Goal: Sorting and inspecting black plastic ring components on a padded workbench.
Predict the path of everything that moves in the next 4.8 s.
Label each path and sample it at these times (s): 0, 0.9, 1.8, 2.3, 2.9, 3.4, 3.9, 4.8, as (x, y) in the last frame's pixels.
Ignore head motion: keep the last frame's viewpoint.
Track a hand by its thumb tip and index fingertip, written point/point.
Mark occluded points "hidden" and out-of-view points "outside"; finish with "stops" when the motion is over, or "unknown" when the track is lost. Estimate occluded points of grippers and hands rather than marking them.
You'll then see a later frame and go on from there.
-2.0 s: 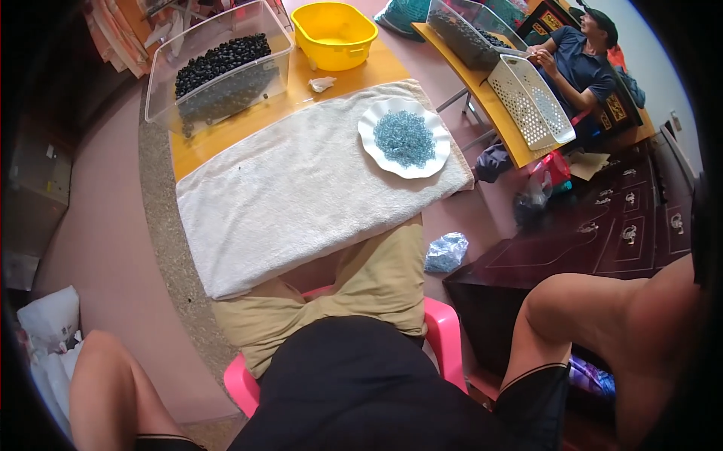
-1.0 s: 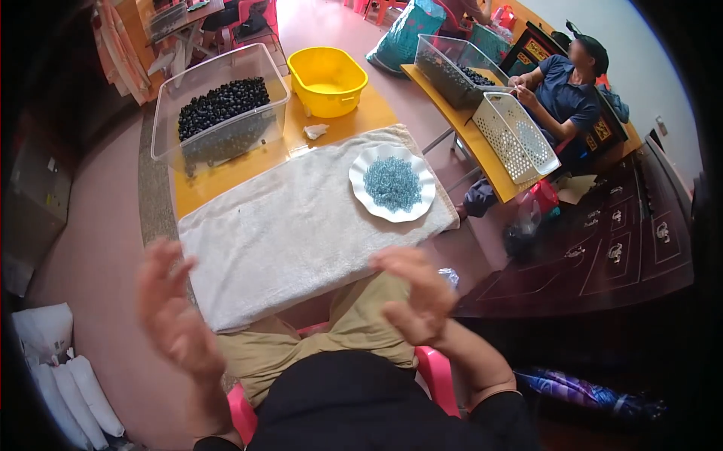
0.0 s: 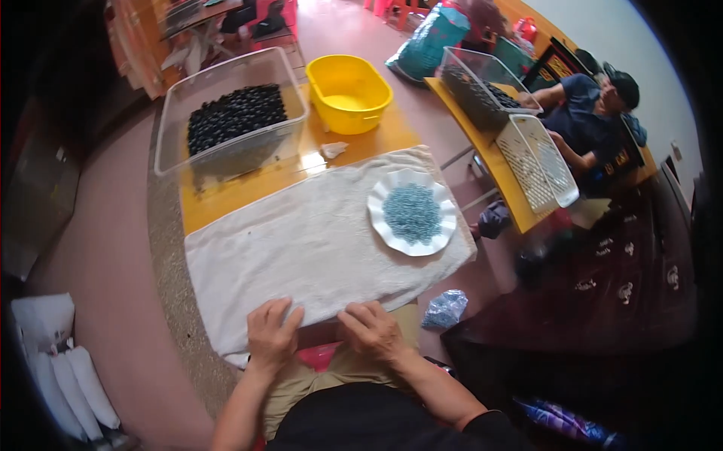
left hand: (292, 325)/(297, 309) (296, 321)/(304, 305) (285, 318)/(278, 291) (193, 226)/(190, 226) (183, 213)/(181, 219) (181, 207)/(180, 213) (185, 251)/(183, 248) (209, 296)/(217, 294)
right hand: (348, 327)/(342, 314) (356, 316)/(345, 301) (350, 304)/(351, 288) (441, 159)/(446, 157) (432, 147)/(433, 147) (425, 137)/(427, 139) (448, 169)/(443, 174) (466, 208)/(460, 217)

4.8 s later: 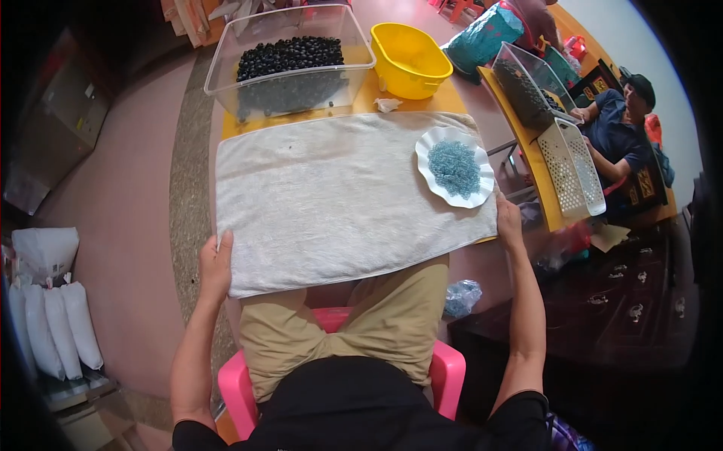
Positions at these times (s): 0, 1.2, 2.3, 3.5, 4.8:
white towel: (348, 201) (349, 176) (351, 176) (347, 241) (349, 266)
yellow wooden folding table: (342, 130) (344, 116) (344, 117) (341, 169) (345, 195)
left hand: (232, 231)/(240, 232) (235, 203)/(240, 214) (233, 205)/(242, 209) (225, 275)/(233, 278) (223, 305)/(231, 300)
right hand: (505, 196)/(497, 205) (495, 179)/(494, 190) (495, 181)/(493, 192) (503, 242)/(495, 248) (501, 266)/(493, 267)

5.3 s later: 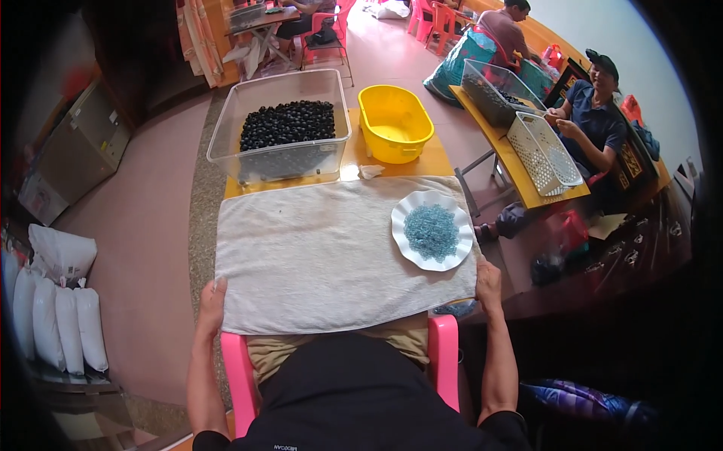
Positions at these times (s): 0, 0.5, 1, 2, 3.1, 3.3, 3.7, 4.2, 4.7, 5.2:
left hand: (223, 278)/(232, 284) (220, 278)/(231, 285) (219, 300)/(231, 295) (230, 326)/(237, 316) (224, 304)/(221, 291) (212, 271)/(195, 259) (272, 176)/(261, 138) (279, 171)/(272, 156) (279, 172)/(268, 161) (283, 168)/(276, 161)
right hand: (480, 260)/(473, 267) (481, 261)/(474, 269) (491, 296)/(472, 290) (496, 292)/(486, 291) (475, 315)/(465, 308) (472, 309)/(463, 302) (489, 288)/(481, 285) (485, 288)/(480, 284) (496, 204)/(496, 200) (412, 148)/(415, 141)

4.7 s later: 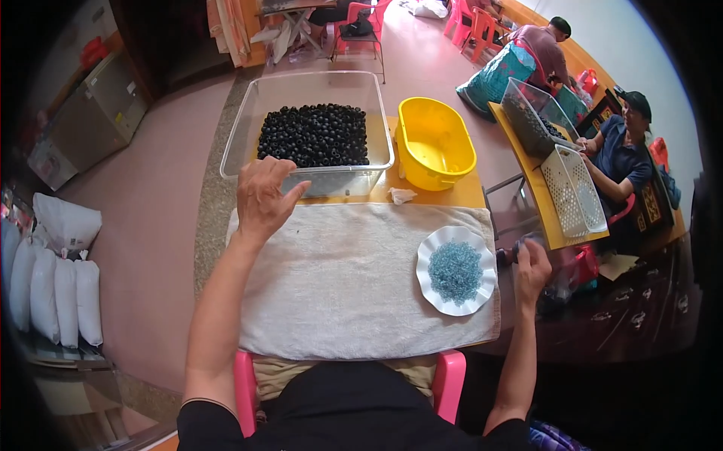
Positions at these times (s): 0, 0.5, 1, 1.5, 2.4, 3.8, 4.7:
handful of black plastic rings: hidden hidden hidden hidden (319, 144) (324, 258) (338, 267)
left hand: (304, 184)/(292, 171) (309, 181)/(302, 172) (314, 182)/(304, 176) (324, 185)/(312, 178) (321, 184)/(305, 168) (297, 240)/(307, 236) (289, 268)/(291, 263)
right hand: (524, 246)/(524, 241) (452, 176)/(456, 168) (329, 163)/(328, 128) (303, 151)/(322, 121) (299, 150)/(295, 143) (329, 281)/(316, 263) (333, 350)/(325, 338)

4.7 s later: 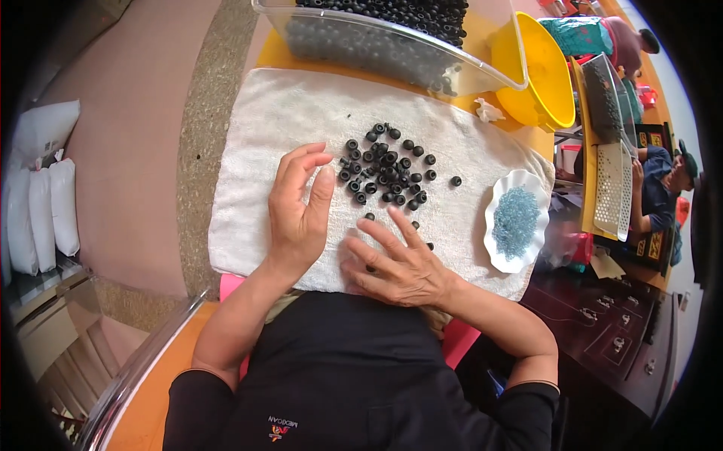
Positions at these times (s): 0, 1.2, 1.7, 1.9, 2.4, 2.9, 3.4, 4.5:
handful of black plastic rings: hidden hidden hidden hidden (352, 19) (409, 4) (460, 17) (382, 153)
left hand: (328, 170)/(327, 159) (351, 192)/(336, 165) (335, 18)/outside (352, 22)/outside (343, 23)/outside (319, 56)/(250, 34) (385, 101)/(361, 76) (370, 127)/(365, 115)
right hand: (360, 282)/(354, 266) (431, 13)/(432, 0) outside/(380, 10) outside/(340, 6) (318, 5)/(317, 12) outside outside (375, 156)/(371, 136)

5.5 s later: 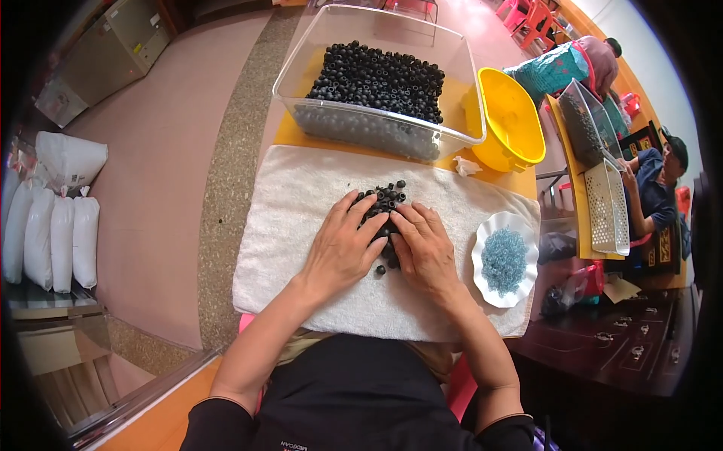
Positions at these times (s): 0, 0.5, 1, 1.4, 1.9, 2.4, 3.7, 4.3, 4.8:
left hand: (381, 241)/(382, 214) (365, 247)/(362, 228) (362, 252)/(360, 233) (364, 257)/(362, 234) (365, 252)/(361, 236) (354, 241)/(349, 232) (375, 267)/(375, 246) (353, 239)/(350, 226) (355, 238)/(353, 231)
right hand: (399, 236)/(396, 214) (441, 293)/(446, 277) (450, 379)/(451, 368) (451, 384)/(449, 375) (451, 380)/(449, 374) (434, 324)/(432, 316) (407, 260)/(406, 241) (403, 271)/(405, 255) (404, 274)/(406, 263)

